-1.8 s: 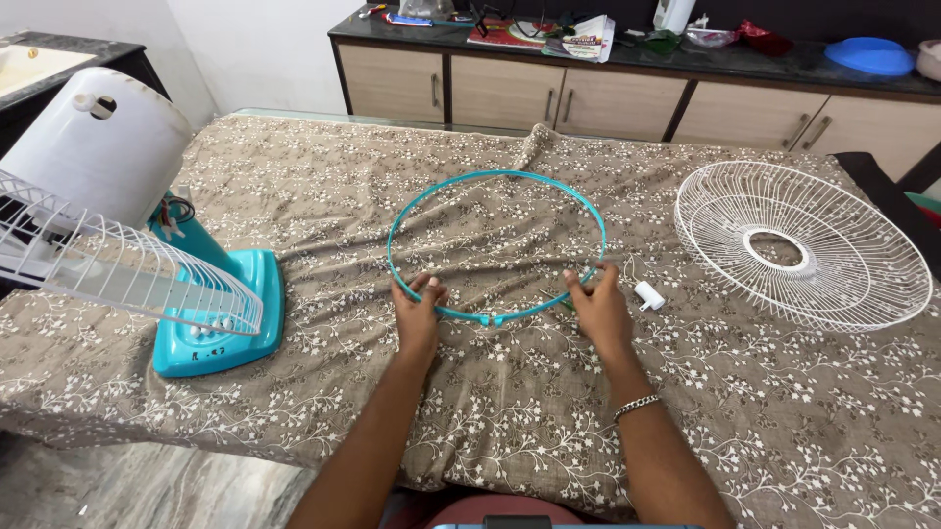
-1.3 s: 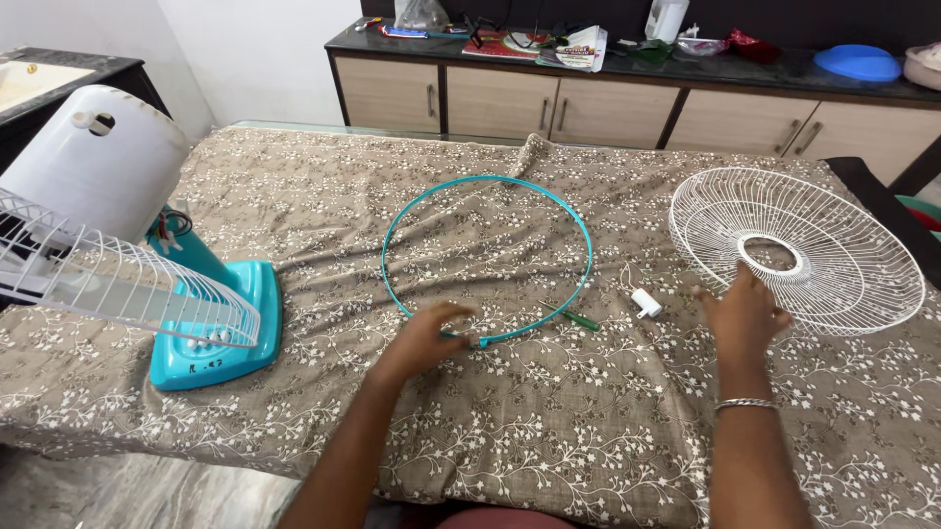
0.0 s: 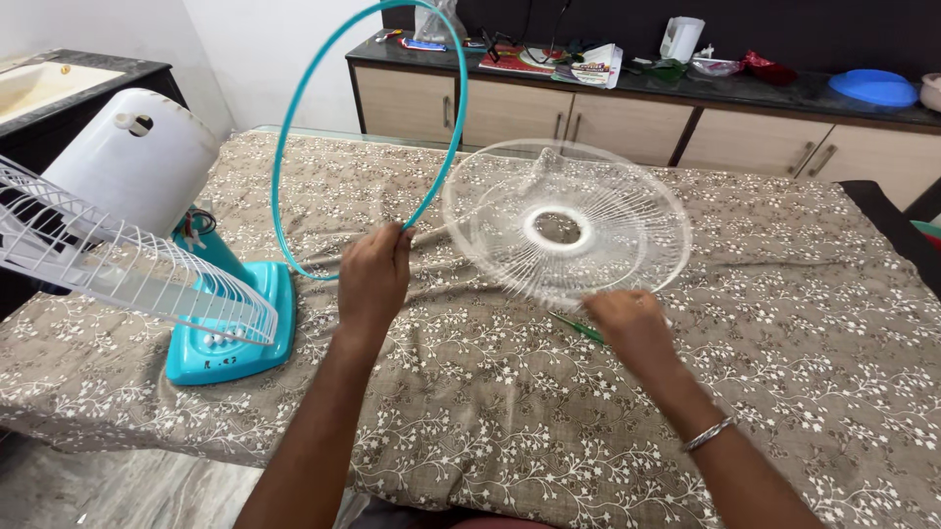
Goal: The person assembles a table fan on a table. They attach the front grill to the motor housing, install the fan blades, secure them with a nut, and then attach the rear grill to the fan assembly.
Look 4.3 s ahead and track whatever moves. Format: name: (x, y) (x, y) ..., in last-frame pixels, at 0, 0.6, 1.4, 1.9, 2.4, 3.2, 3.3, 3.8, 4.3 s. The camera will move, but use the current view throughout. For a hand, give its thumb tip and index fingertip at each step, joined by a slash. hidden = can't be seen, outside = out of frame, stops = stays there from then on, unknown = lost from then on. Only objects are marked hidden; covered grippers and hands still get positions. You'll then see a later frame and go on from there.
teal plastic grill ring: (369, 140) (433, 202) (491, 276) (494, 276) (485, 274) (478, 286) (480, 283) (490, 271) (486, 276)
round white wire fan grill: (565, 223) (484, 272) stops
left hand: (409, 232)/(403, 239) (450, 274)/(443, 279) (523, 376)/(516, 362) (356, 285)/(350, 285) (386, 291)/(369, 268) (357, 274)/(353, 264) (358, 268)/(354, 259) (371, 255)/(364, 248) (371, 257)/(362, 252)
right hand: (587, 309)/(584, 302) (519, 363)/(506, 353) (592, 291)/(611, 278) (600, 293)/(594, 297) (596, 294)/(596, 285) (602, 271)/(604, 269) (602, 267)/(606, 259) (607, 254)/(612, 251) (601, 260)/(604, 258)

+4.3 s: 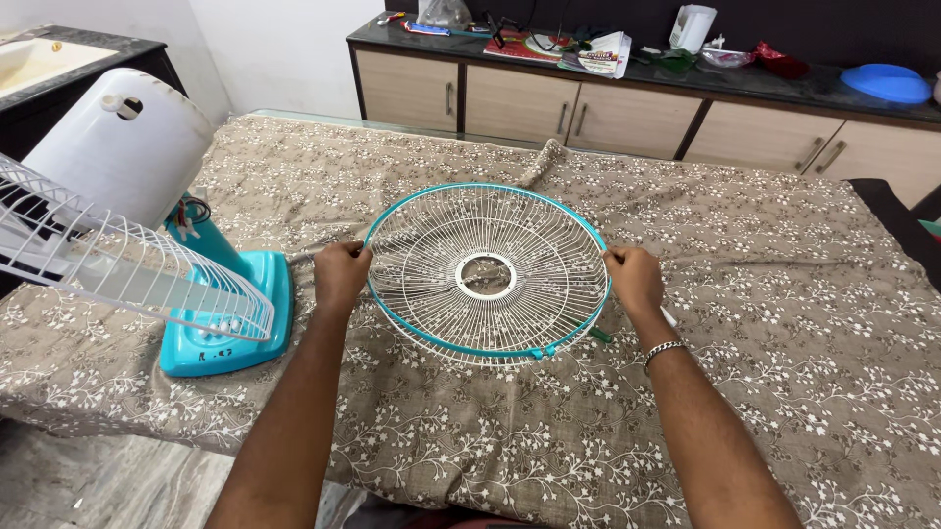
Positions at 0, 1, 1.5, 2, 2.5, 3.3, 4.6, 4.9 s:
green-handled screwdriver: (595, 332) (595, 332) (595, 332) (595, 332) hidden hidden (592, 334) (544, 350)
left hand: (369, 248)/(361, 242) (371, 258)/(360, 250) (442, 323)/(436, 303) (508, 371)/(512, 361) (466, 347)/(468, 340) (466, 348)/(469, 342) (424, 350)/(428, 325) (447, 355)/(448, 337)
right hand: (605, 254)/(609, 252) (604, 255)/(609, 250) (603, 260)/(608, 254) (598, 260)/(603, 259) (554, 341)/(551, 329) (541, 346)/(538, 340) (606, 340)/(604, 334) (561, 353)/(556, 348)

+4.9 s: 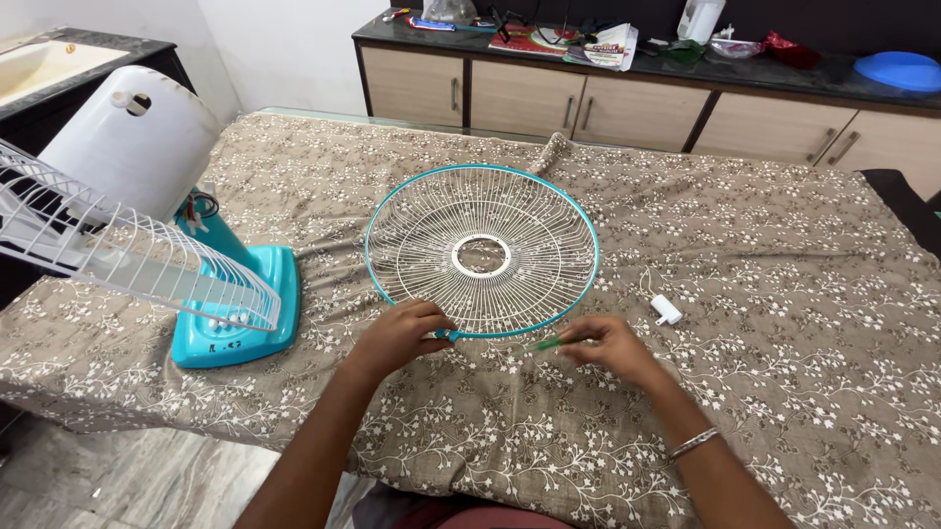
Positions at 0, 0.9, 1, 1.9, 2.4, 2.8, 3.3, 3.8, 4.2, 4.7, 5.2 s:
green-handled screwdriver: (547, 344) (471, 341) (470, 343) (474, 341) (469, 338) (474, 343) stops
left hand: (451, 348)/(452, 330) (424, 336)/(426, 320) (424, 335)/(427, 319) (428, 332)/(431, 318) (430, 333)/(431, 317) (433, 333)/(435, 318) (433, 334)/(435, 320) (437, 335)/(440, 321) (440, 334)/(441, 322) stops
right hand: (565, 347)/(560, 342) (477, 356)/(478, 342) (478, 357)/(479, 343) (481, 353)/(485, 343) (479, 357)/(480, 344) (476, 355)/(486, 343) (479, 352)/(484, 344) (478, 349)/(488, 346) stops

